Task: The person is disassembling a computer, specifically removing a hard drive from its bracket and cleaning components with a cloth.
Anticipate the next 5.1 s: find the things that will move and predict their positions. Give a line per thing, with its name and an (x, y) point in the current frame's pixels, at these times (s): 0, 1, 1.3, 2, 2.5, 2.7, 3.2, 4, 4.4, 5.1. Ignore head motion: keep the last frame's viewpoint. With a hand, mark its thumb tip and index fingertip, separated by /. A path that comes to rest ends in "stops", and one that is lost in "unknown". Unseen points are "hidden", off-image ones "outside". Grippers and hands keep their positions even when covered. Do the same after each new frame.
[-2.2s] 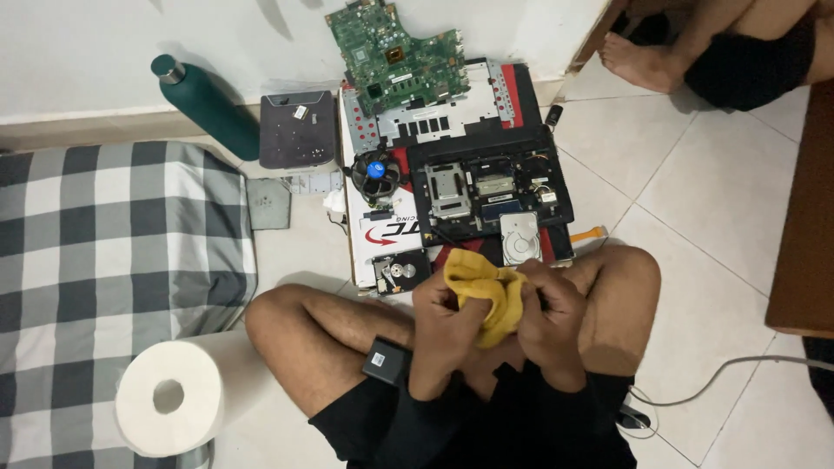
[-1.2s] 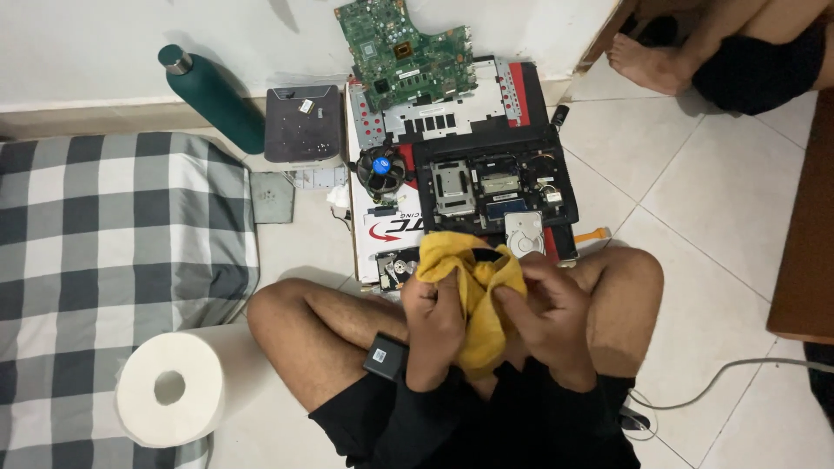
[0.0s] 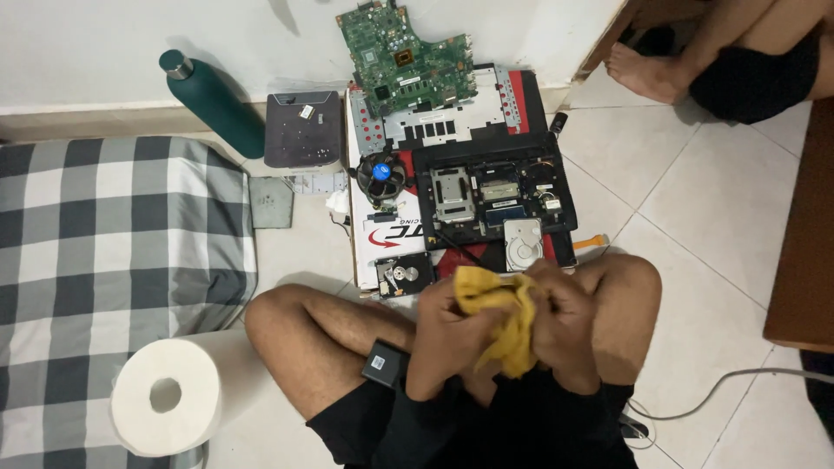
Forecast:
yellow cleaning cloth: (498, 314) (516, 282) (529, 295) (509, 294) (527, 294) (501, 286) (491, 291) (503, 308) (467, 345) (466, 334)
shiny hard drive platter: hidden (542, 266) hidden hidden hidden (530, 275) (508, 274) (509, 290) (518, 274) (531, 252)
left hand: (504, 311)/(500, 289) (495, 291)/(506, 273) (522, 302)/(516, 278) (501, 286)/(498, 265) (515, 298)/(516, 271) (492, 280)/(501, 274) (481, 261)/(486, 279) (478, 309)/(488, 316) (461, 351)/(464, 347) (441, 340)/(449, 346)
right hand: (525, 293)/(525, 303) (552, 276)/(554, 273) (545, 265)/(553, 286) (535, 264)/(535, 281) (547, 277)/(559, 280) (535, 288)/(533, 278) (517, 270)/(527, 293) (516, 298)/(530, 275) (486, 369)/(473, 345) (544, 249)/(547, 247)

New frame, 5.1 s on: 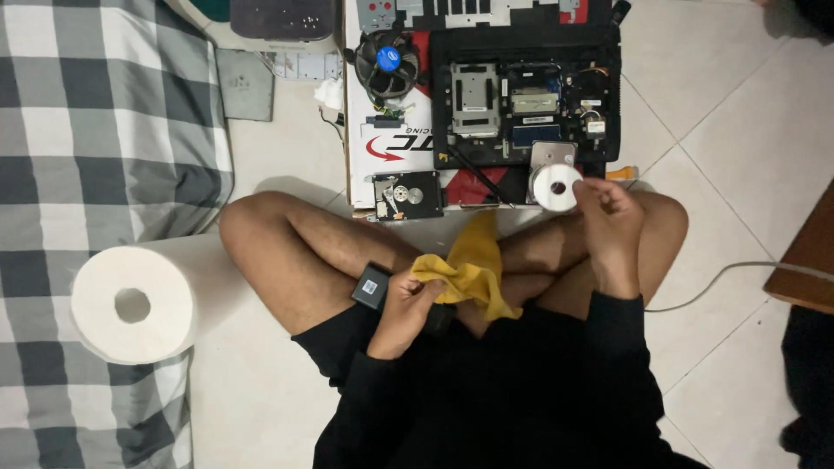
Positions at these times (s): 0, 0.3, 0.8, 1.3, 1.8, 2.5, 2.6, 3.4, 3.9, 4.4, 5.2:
yellow cleaning cloth: (469, 274) (449, 267) (459, 269) (441, 273) (408, 270) (411, 258) (409, 260) (408, 251) (433, 254) (420, 267) (432, 265)
left hand: (441, 277)/(448, 283) (435, 277)/(439, 269) (443, 285)/(446, 278) (424, 292)/(432, 268) (381, 281)/(390, 256) (417, 278)/(414, 263) (414, 282)/(412, 259) (412, 278)/(413, 258) (422, 290)/(423, 247) (419, 281)/(423, 270) (429, 281)/(431, 273)
right hand: (574, 186)/(578, 184) (564, 178)/(575, 175) (559, 185)/(572, 180) (445, 199)/(442, 189) (403, 199)/(406, 190) (446, 263)/(443, 259) (448, 266)/(447, 260) (453, 272)/(449, 262) (459, 272)/(457, 266) (454, 280)/(454, 274) (455, 271)/(459, 268)

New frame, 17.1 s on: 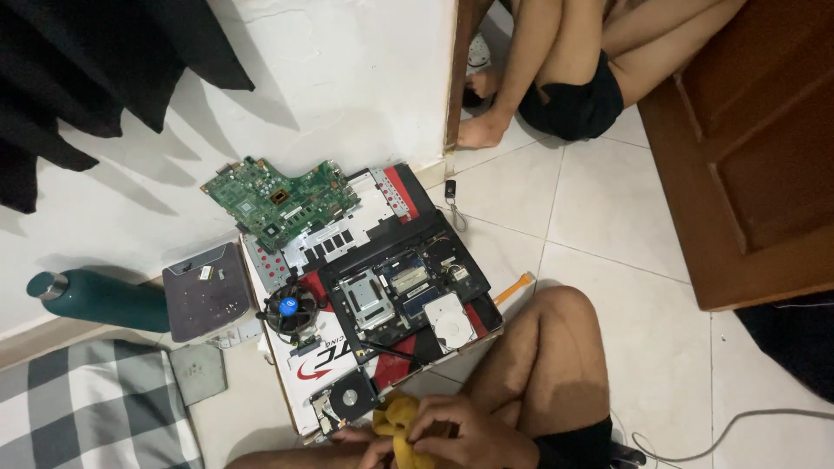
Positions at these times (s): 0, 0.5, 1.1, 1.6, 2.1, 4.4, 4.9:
yellow cleaning cloth: hidden (402, 425) (402, 429) (380, 429) (372, 426) hidden hidden
right hand: (419, 450)/(417, 445) (419, 432)/(416, 429) (442, 409)/(440, 408) (463, 332)/(458, 323) (460, 334)/(455, 329) (376, 386)/(372, 371) (403, 362)/(403, 351)

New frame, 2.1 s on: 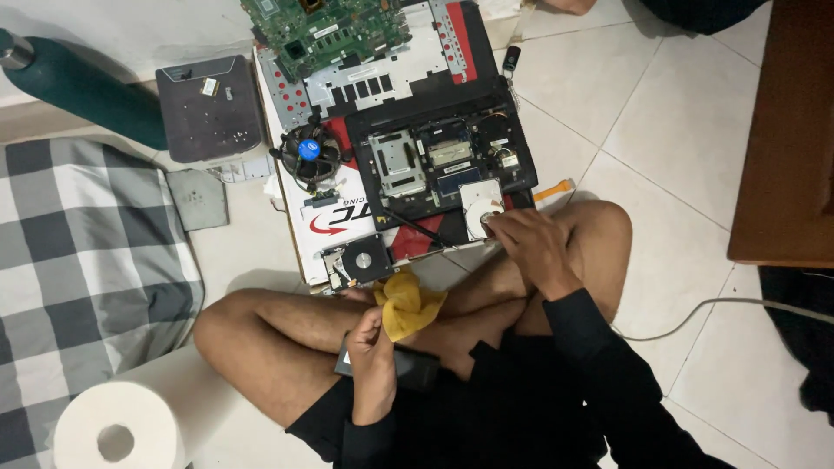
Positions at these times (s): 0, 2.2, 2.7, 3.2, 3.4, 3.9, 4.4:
yellow cleaning cloth: (407, 307) hidden hidden (349, 292) (348, 292) (430, 297) (429, 281)
right hand: (494, 227)/(489, 220) (393, 259)/(391, 243) (420, 241)/(423, 230) (425, 237)/(424, 234) (426, 244)/(423, 234) (421, 245)/(420, 239) (411, 238)/(414, 233)

